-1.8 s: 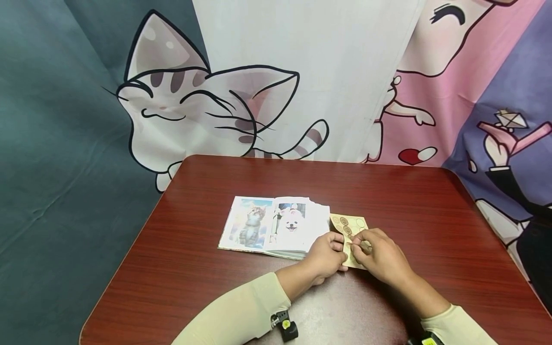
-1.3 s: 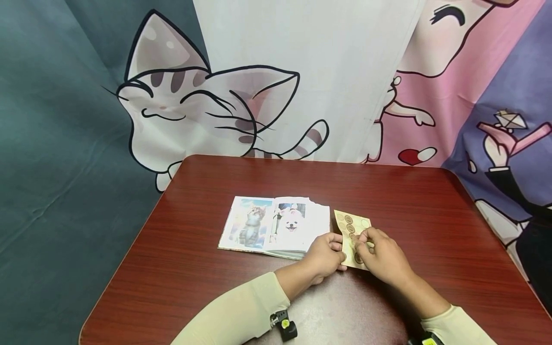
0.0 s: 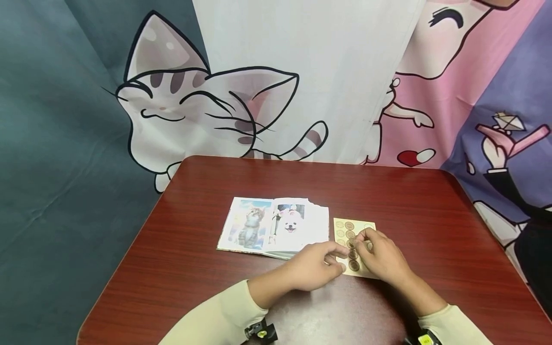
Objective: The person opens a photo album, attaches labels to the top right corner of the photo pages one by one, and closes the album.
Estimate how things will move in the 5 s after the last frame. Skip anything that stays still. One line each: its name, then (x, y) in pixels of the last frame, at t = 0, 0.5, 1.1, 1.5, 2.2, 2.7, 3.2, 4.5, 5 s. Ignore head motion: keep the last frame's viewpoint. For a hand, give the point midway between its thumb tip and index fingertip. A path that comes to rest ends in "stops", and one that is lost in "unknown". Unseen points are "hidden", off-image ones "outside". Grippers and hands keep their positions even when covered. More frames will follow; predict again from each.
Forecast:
round gold sticker: (352, 241) (348, 235) (343, 232) (338, 229) (317, 220) (303, 216) (295, 213) (278, 208) (274, 204)
left hand: (347, 263) (317, 254) (291, 250) (289, 256) unknown
right hand: (358, 243) (353, 238) (348, 235) (342, 231) (321, 222) (308, 218) (299, 214) (281, 206) (277, 203)

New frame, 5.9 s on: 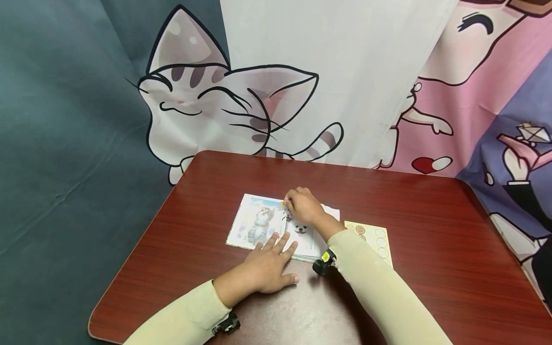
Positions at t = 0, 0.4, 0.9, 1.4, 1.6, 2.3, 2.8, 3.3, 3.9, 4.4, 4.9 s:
right hand: (285, 202) (281, 201) (279, 201) (280, 202) (280, 203) (278, 207) (286, 200) (302, 202) (323, 218) (338, 228) (348, 235)

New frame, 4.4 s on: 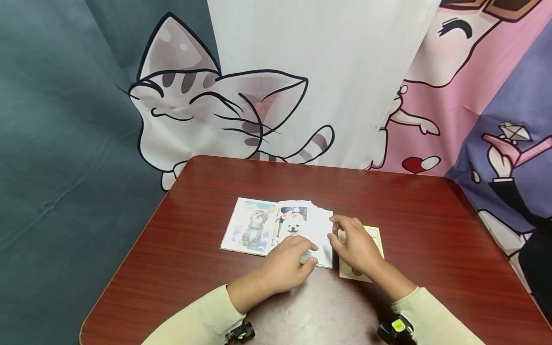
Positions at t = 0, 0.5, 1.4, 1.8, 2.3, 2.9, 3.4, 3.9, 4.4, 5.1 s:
left hand: (316, 256) (327, 263) (343, 271) (344, 265) (345, 260) (344, 256) (344, 254) (346, 250) (348, 255) (351, 259)
right hand: (331, 229) (340, 235) (353, 242) (359, 244) (362, 251) (361, 252) (360, 253) (362, 252) (359, 251) (357, 250)

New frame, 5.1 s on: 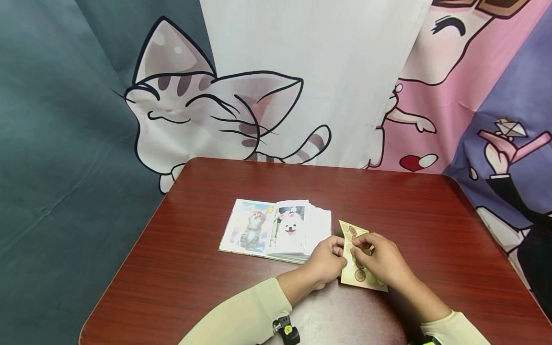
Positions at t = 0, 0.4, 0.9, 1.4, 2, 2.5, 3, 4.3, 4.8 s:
round gold sticker: (354, 249) (353, 248) (352, 247) (354, 247) (357, 247) (356, 249) (354, 250) (353, 242) (347, 231)
left hand: (349, 258) (347, 258) (348, 257) (348, 256) (347, 253) (344, 255) (346, 262) (305, 267) unknown
right hand: (355, 249) (355, 249) (356, 250) (360, 252) (363, 251) (362, 253) (364, 251) (357, 243) (348, 234)

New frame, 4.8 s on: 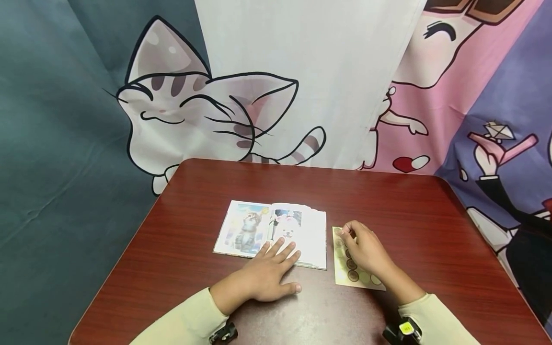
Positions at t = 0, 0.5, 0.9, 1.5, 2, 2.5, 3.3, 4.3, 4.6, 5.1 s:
round gold sticker: (342, 232) (328, 221) (322, 216) (316, 212) (313, 210) (308, 209) (302, 208) stops
right hand: (343, 235) (331, 224) (326, 219) (321, 215) (317, 212) (313, 210) (306, 208) (303, 211) (302, 208) (300, 215)

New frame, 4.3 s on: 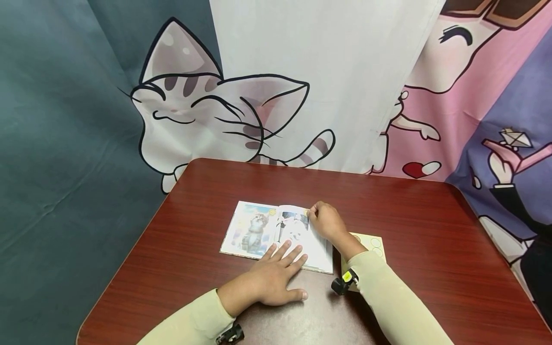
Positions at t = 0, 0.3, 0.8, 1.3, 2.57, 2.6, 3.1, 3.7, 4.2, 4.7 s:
right hand: (310, 214) (310, 211) (307, 218) (311, 228) (313, 253) stops

